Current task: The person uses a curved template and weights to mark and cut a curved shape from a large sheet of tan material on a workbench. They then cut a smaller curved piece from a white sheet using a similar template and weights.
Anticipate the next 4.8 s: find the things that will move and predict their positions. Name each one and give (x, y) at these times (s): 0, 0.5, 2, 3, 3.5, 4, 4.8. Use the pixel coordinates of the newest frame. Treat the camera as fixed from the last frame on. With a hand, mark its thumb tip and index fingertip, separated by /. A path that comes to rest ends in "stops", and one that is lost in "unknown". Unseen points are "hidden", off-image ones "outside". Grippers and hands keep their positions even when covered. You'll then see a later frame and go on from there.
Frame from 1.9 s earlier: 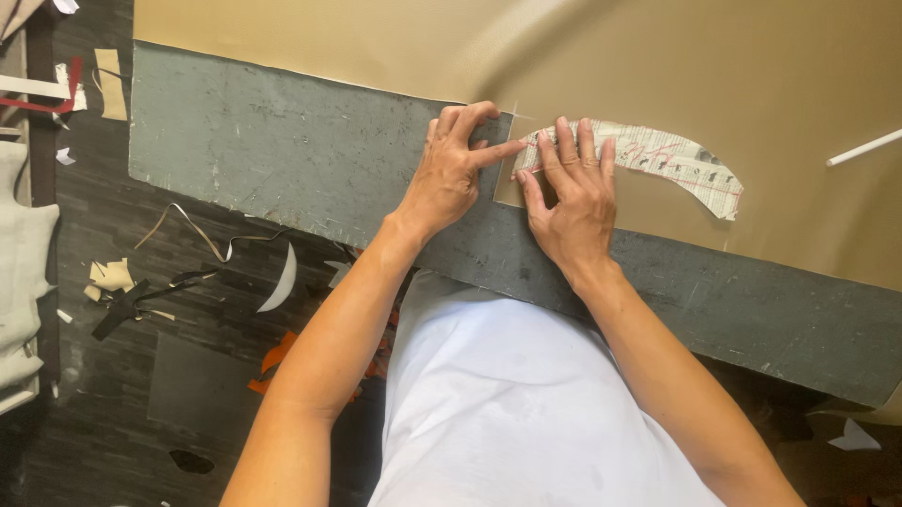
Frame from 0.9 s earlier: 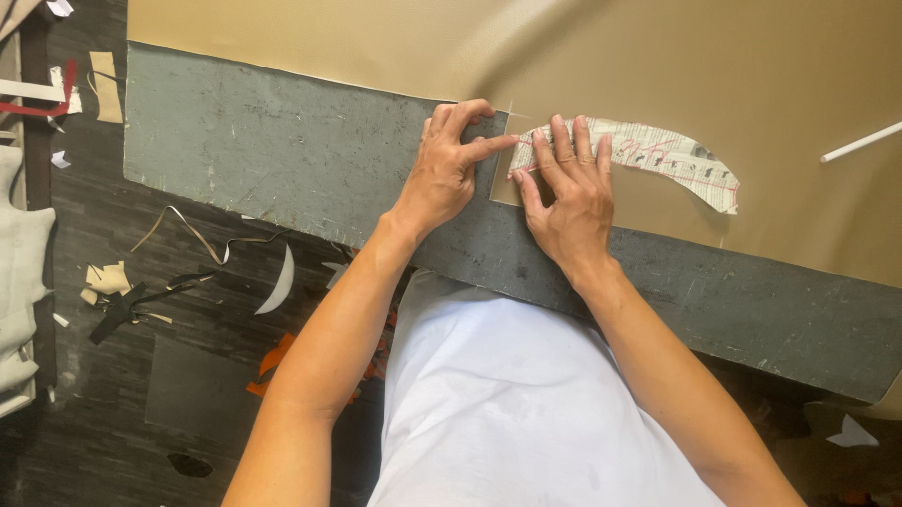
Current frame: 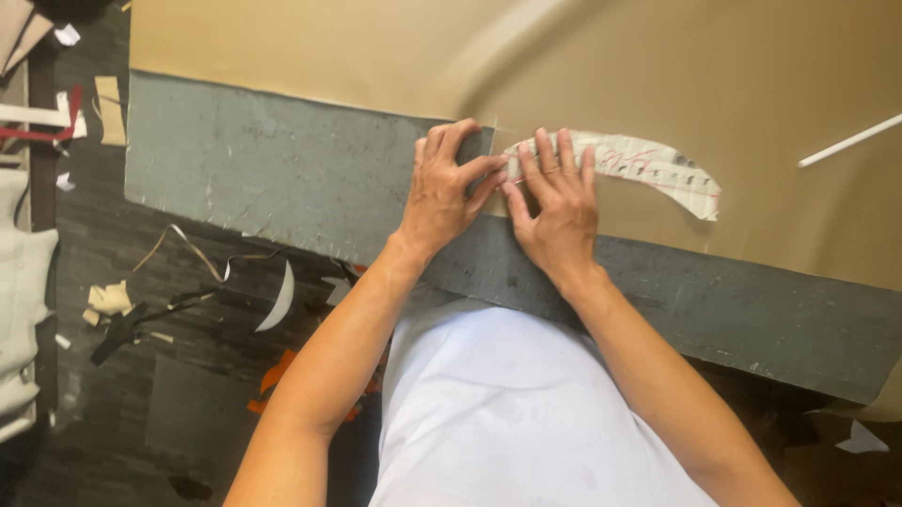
curved newspaper template: (615, 156) (632, 162) (594, 176) (542, 180) (574, 178) (593, 172) (587, 164)
chrome socket weight: hidden hidden hidden (548, 188) (600, 178) stops
left hand: (502, 177)/(502, 159) (509, 190)/(512, 164) (493, 202)/(491, 183) (479, 207)/(478, 181) (486, 216)/(481, 189) (629, 244)/(672, 221) (624, 240)/(668, 225)
right hand: (508, 189)/(523, 148) (525, 199)/(540, 146) unknown

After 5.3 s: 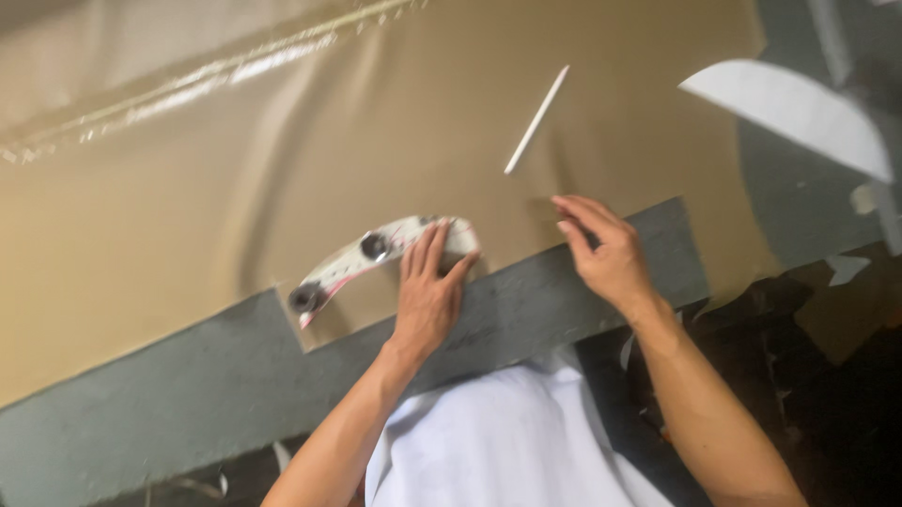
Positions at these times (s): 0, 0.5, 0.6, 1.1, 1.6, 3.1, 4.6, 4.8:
chrome socket weight: (375, 246) (375, 246) (375, 246) (375, 246) (375, 246) (413, 257) (381, 263) (457, 227)
flat rusty metal weight: hidden (871, 123) (871, 123) (857, 127) (669, 73) (294, 280) stops
white marking pencil: (537, 120) (537, 120) (537, 120) (537, 120) (537, 120) (537, 120) hidden (808, 107)
left hand: (453, 284)/(474, 252) (459, 285)/(460, 273) (456, 287)/(455, 277) (463, 287)/(454, 276) (471, 285)/(456, 277) (472, 296)/(453, 268) (405, 271)/(378, 243) (408, 280)/(385, 253)
right hand: (567, 225)/(562, 200) outside outside (841, 155)/(864, 108) (662, 96)/(650, 84) (421, 265)/(378, 237) unknown

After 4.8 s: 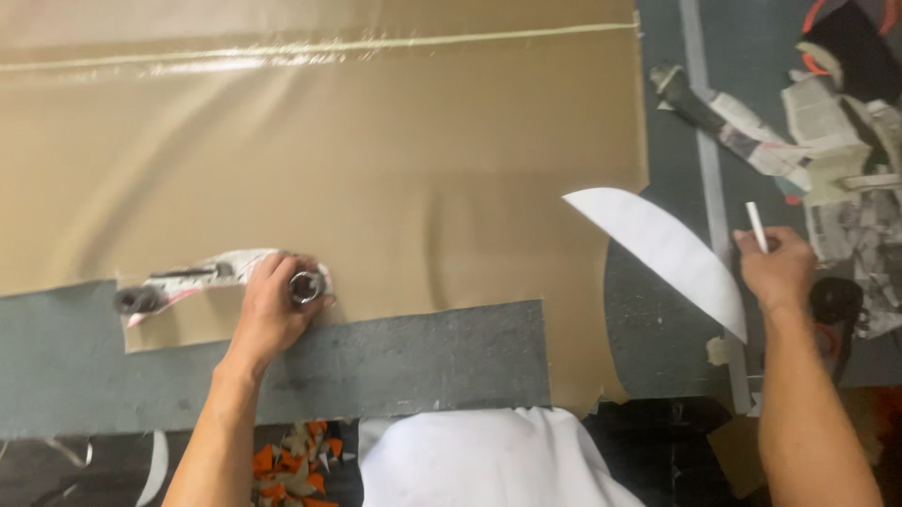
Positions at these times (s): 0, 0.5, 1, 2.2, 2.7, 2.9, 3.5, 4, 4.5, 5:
white marking pencil: (760, 234) (754, 229) (783, 239) (447, 463) (442, 464) (441, 463) (442, 461) (438, 460) (525, 424) (436, 339)
long metal ruler: (712, 183) (727, 192) (779, 200) (428, 272) (428, 275) (428, 275) (428, 277) (428, 276) (430, 279) (430, 270)
left hand: (333, 295)/(316, 261) (331, 293)/(314, 258) (326, 296)/(311, 260) (407, 277)/(427, 208) (405, 279)/(429, 211) (405, 280)/(428, 211) stops
right hand: (740, 236)/(756, 239) (730, 241)/(741, 239) (785, 210)/(757, 217) (433, 448)/(434, 447) (428, 450)/(429, 451) (429, 449)/(430, 448) (431, 447)/(433, 446) (426, 449)/(430, 445) (532, 411)/(512, 390) (431, 335)/(439, 315)

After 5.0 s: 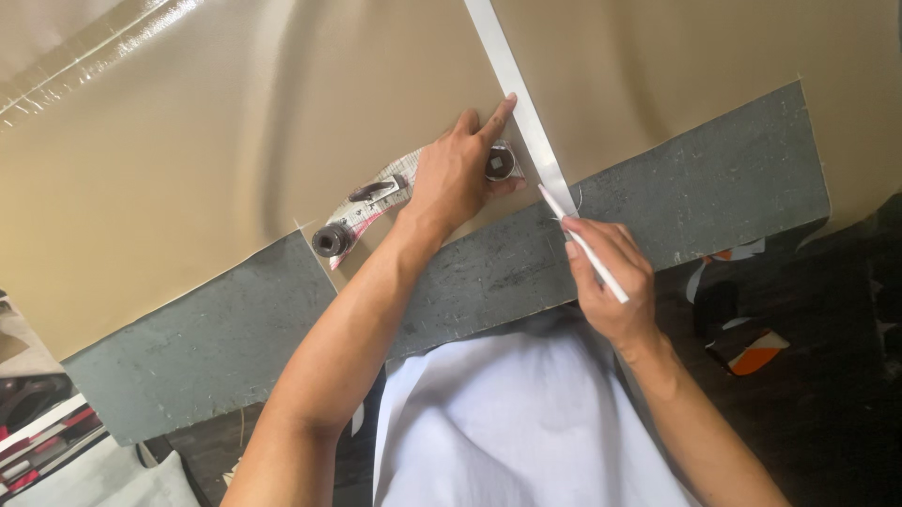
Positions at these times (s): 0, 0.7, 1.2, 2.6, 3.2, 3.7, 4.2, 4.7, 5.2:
white marking pencil: (584, 244) (564, 243) (564, 255) (897, 114) outside stops
long metal ruler: (547, 166) (544, 162) (540, 159) outside outside stops
black scissors with red handle: hidden hidden hidden outside outside outside outside (693, 286) (678, 275)
left hand: (520, 192)/(511, 94) (520, 193)/(511, 95) (519, 196)/(510, 95) (497, 213)/(461, 121) (496, 206)/(445, 125) (507, 198)/(481, 152) (551, 174)/(528, 128) (576, 172)/(566, 121) (570, 174)/(564, 125)
right hand: (572, 244)/(572, 218) (559, 243)/(557, 210) (548, 234)/(544, 199) (795, 147)/(821, 116) outside unknown

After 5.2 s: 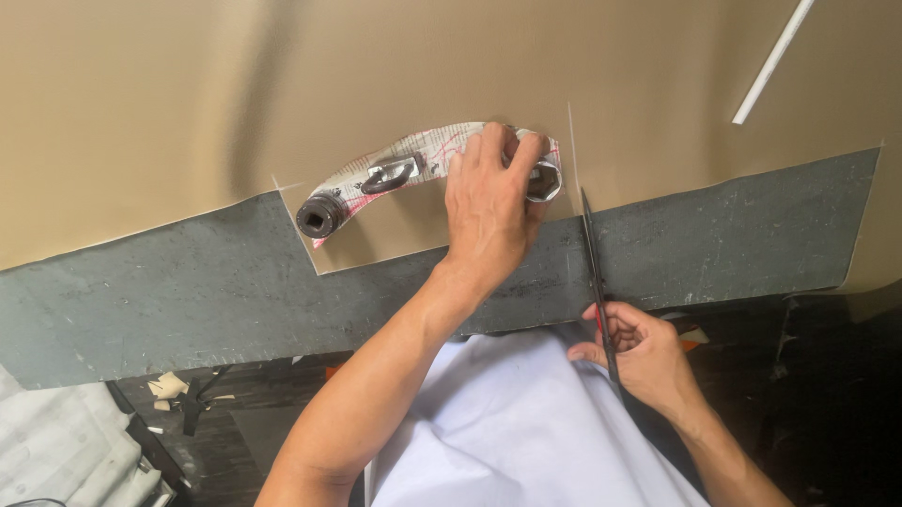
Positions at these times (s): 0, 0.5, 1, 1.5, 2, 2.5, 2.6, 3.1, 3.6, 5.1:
black scissors with red handle: (598, 289) (598, 287) (600, 269) (600, 254) (606, 235) (644, 215) (666, 202) (711, 159) (722, 158) (703, 103)
left hand: (534, 198)/(542, 150) (527, 200)/(544, 144) (528, 202)/(542, 145) (531, 204)/(543, 147) (548, 194)/(545, 130) (553, 183)/(542, 110) (554, 181)/(539, 111) (551, 177)/(535, 113) (552, 175)/(537, 109) (543, 174)/(522, 113)
right hand: (573, 354)/(585, 320) (574, 349)/(586, 325) (572, 330)/(584, 305) (570, 314)/(583, 290) (578, 299)/(588, 278) (638, 281)/(632, 263) (672, 270)/(663, 251) (723, 227)/(720, 199) (727, 225)/(731, 199) (709, 171)/(707, 137)

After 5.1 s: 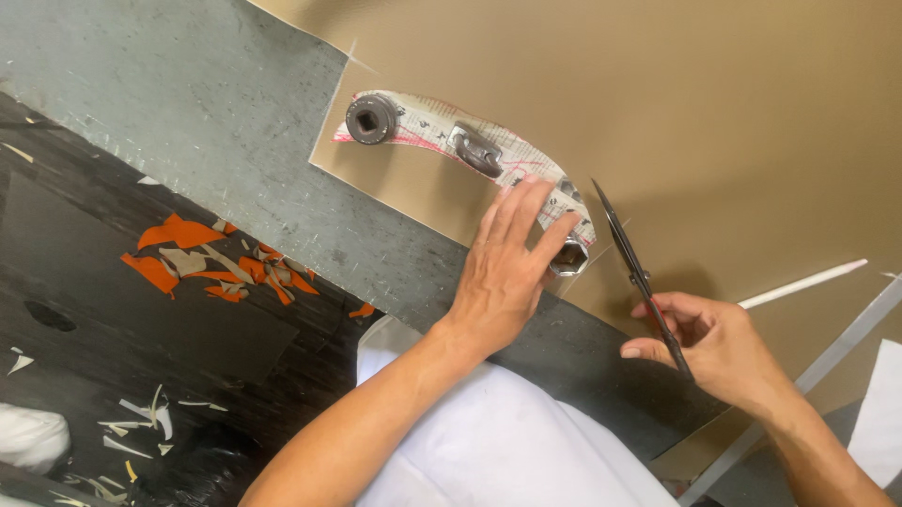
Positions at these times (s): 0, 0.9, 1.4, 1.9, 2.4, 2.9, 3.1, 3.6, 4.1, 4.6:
black scissors with red handle: (638, 277) (642, 244) (638, 219) (637, 202) (629, 190) (616, 178) (612, 172) (595, 150) (576, 124) (555, 96)
left hand: (537, 262)/(573, 212) (539, 260)/(574, 212) (540, 257)/(573, 210) (546, 261)/(567, 207) (512, 212)/(411, 157) (501, 192)/(406, 133) (497, 188)/(404, 131) (498, 182)/(404, 129) (500, 178)/(400, 123) (498, 168)/(400, 116)
right hand: (630, 351)/(641, 321) (633, 319)/(649, 288) (636, 295)/(657, 267) (637, 273)/(662, 245) (635, 264)/(654, 231) (619, 251)/(642, 217) (617, 248)/(640, 213) (605, 226)/(627, 187) (590, 200)/(600, 159) (580, 171)/(605, 128)

